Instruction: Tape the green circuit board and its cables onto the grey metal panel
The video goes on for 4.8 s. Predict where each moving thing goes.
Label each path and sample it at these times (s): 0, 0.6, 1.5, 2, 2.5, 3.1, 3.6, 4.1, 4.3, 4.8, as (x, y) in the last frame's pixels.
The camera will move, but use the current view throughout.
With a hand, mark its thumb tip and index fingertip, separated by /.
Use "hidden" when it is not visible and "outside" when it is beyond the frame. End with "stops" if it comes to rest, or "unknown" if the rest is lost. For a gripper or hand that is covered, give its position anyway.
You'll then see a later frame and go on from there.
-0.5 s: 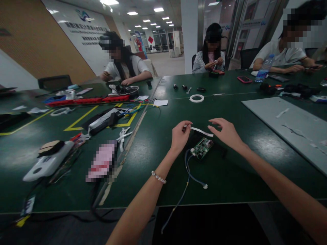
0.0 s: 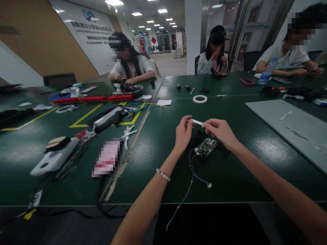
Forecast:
white tape strip: (199, 123) (180, 144) (181, 145) (182, 146) (183, 147) (183, 148) (179, 145) (179, 145) (180, 146) (183, 147)
white tape strip: (295, 132) (295, 132) (295, 132) (311, 115) (189, 134) (188, 138) (184, 136) (183, 136) (184, 136) (188, 138)
white tape strip: (286, 115) (286, 115) (286, 115) (286, 115) (286, 115) (286, 115) (283, 111) (281, 108) (280, 108) (192, 125)
left hand: (191, 122)/(192, 118) (191, 127)/(193, 123) (192, 128)/(195, 126) (193, 128)/(196, 126) (194, 129)/(197, 127) (194, 126)/(198, 124) (192, 126)/(195, 124) (190, 127)/(193, 125) (191, 127)/(194, 125) (195, 129)/(198, 128)
right hand: (203, 126)/(202, 129) (183, 147)/(194, 151) (303, 134)/(309, 137) (304, 125)/(308, 123) (195, 136)/(195, 137) (206, 128)/(202, 126) unknown

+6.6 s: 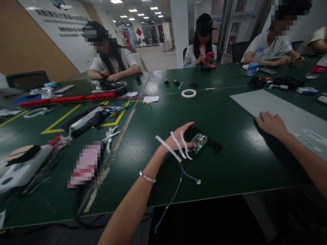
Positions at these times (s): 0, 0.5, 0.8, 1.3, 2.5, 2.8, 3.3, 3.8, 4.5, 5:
white tape strip: (169, 148) (166, 147) (161, 145) (156, 142) (156, 143) (158, 144) (156, 143) (164, 148) (149, 141) (145, 154)
white tape strip: (178, 144) (175, 144) (170, 141) (166, 140) (164, 139) (167, 141) (165, 141) (172, 145) (162, 140) (157, 149)
white tape strip: (185, 145) (183, 144) (179, 142) (176, 140) (171, 138) (174, 140) (173, 142) (178, 145) (168, 141) (166, 152)
green circuit board with black frame and cables: (198, 142) (197, 142) (195, 138) (192, 139) (197, 134) (201, 132) (199, 134) (198, 134) (199, 135) (201, 136)
grey metal panel: (278, 123) (263, 124) (253, 125) (215, 132) (207, 141) stops
left hand: (194, 145)/(195, 123) (193, 145)/(195, 121) (189, 141)/(192, 116) (187, 141)/(190, 115) (185, 135)/(186, 118) (187, 140)/(187, 120) (186, 145)/(186, 124) (189, 149)/(188, 121) (182, 140)/(184, 127) (181, 145)/(182, 140)

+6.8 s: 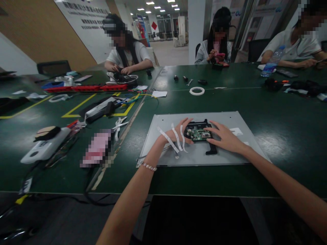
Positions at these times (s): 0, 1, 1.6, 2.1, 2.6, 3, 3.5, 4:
white tape strip: (170, 141) (178, 138) (179, 138) (182, 140) (184, 140) (187, 139) stops
white tape strip: (177, 137) (186, 131) (185, 131) (189, 133) (191, 133) (194, 133) stops
white tape strip: (183, 138) (191, 127) (209, 116) (208, 119) (207, 120) (209, 123) stops
left hand: (192, 144)/(194, 119) (199, 120)/(193, 104) (191, 118)/(193, 111) (197, 120)/(202, 114) (198, 120)/(204, 112) (204, 123)/(207, 122) stops
right hand: (209, 140)/(205, 129) (202, 127)/(200, 131) (214, 121)/(216, 123) (213, 122)/(215, 127) (213, 122)/(214, 128) (213, 125)/(214, 129) (215, 127)/(216, 121) (216, 131)/(215, 123)

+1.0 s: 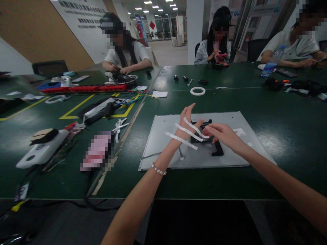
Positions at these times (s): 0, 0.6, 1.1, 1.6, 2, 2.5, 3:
white tape strip: (181, 140) (181, 140) (185, 142) (187, 142) (189, 140) stops
white tape strip: (189, 132) (188, 132) (192, 135) (194, 134) (197, 134) stops
white tape strip: (196, 129) (213, 117) (212, 120) (210, 121) (212, 124) stops
left hand: (202, 121)/(196, 105) (194, 119)/(196, 112) (201, 121)/(205, 115) (201, 121)/(207, 113) (207, 124)/(210, 123) stops
right hand: (207, 129)/(203, 132) (218, 122)/(219, 124) (217, 123)/(218, 128) (216, 123)/(217, 128) (216, 126)/(217, 130) (218, 128)/(219, 122) (219, 132)/(218, 124)

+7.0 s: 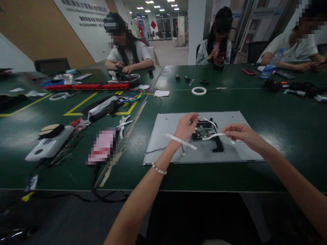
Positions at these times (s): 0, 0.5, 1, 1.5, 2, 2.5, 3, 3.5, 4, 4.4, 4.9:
white tape strip: (181, 142) (189, 151) (192, 154) (192, 153) (186, 144) (185, 140) (191, 113) (190, 126) (189, 130) stops
white tape strip: (214, 135) (218, 139) (219, 140) (219, 140) (218, 141) stops
left hand: (196, 121)/(200, 117) (213, 140)/(219, 141) (213, 141)/(215, 142) (213, 142)/(213, 144) (198, 114)/(201, 118) (191, 115)/(194, 117) (185, 106)/(193, 118) (183, 121)/(184, 121) (183, 123)/(184, 125) (186, 124)/(186, 127) (184, 126)/(187, 120)
right hand: (225, 134)/(223, 134) (223, 138)/(222, 135) (222, 139)/(222, 131) (229, 138)/(229, 131) (207, 148)/(202, 142) (198, 142)/(202, 144) (205, 113)/(207, 110) (199, 136)/(195, 132) (196, 139)/(193, 140) (195, 142)/(192, 143) (191, 147)/(189, 145)

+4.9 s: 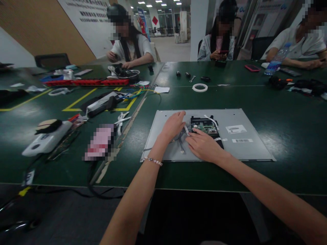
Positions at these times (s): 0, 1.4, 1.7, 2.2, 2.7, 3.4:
left hand: (184, 123)/(186, 117) (184, 123)/(185, 122) (179, 121)/(181, 118) (180, 119)/(183, 117) (186, 125)/(188, 124) (181, 121)/(185, 119)
right hand: (189, 144)/(188, 143) (186, 147)/(181, 145) (188, 148)/(186, 148) (215, 119)/(210, 117) (201, 141)/(195, 143) (221, 120)/(217, 117)

